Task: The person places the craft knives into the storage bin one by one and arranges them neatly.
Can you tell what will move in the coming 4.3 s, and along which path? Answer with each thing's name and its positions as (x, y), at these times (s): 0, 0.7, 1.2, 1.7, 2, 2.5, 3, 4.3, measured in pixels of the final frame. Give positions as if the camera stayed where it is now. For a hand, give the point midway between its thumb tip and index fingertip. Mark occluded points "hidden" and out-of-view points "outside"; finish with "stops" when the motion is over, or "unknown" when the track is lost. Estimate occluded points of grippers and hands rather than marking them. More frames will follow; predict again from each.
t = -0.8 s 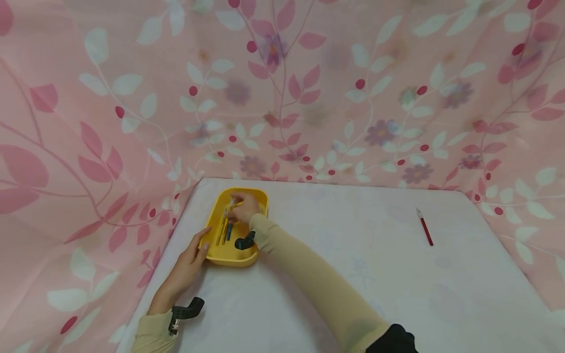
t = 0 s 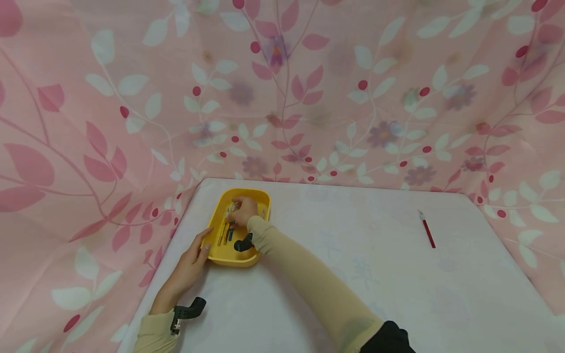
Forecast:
right hand: (226, 210) (226, 210) (227, 208) (227, 199) (228, 194) (235, 192) (257, 189) (346, 188)

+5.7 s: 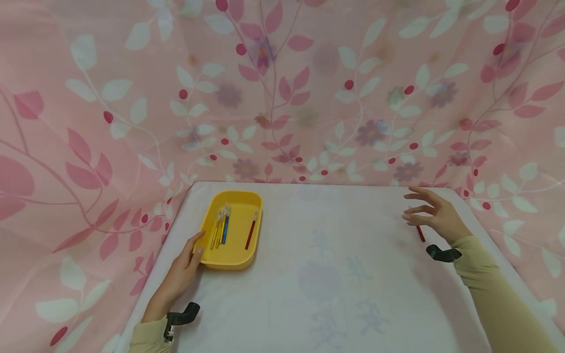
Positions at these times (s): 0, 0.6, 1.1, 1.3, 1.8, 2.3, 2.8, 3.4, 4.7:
red craft knife: (418, 228) (418, 228) (418, 228) (418, 228) (418, 228) (418, 228) (416, 225) (415, 224) (381, 209)
right hand: (407, 202) (418, 209) (418, 213) (420, 214) (416, 215) (409, 215) (410, 217) (411, 218) (376, 197)

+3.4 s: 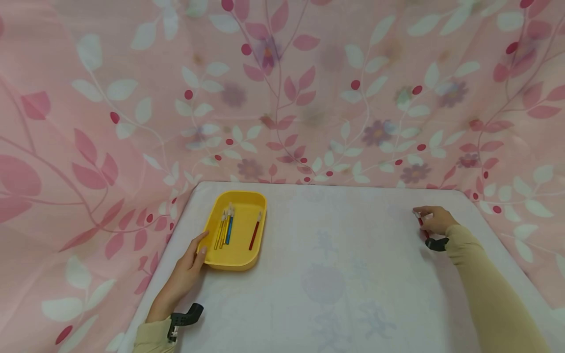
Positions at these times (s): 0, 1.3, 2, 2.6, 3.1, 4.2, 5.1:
red craft knife: (423, 227) (388, 211) (350, 206) (305, 209) (268, 213) (237, 222) (233, 226)
right hand: (418, 220) (382, 198) (344, 193) (300, 197) (263, 201) (233, 212) (229, 216)

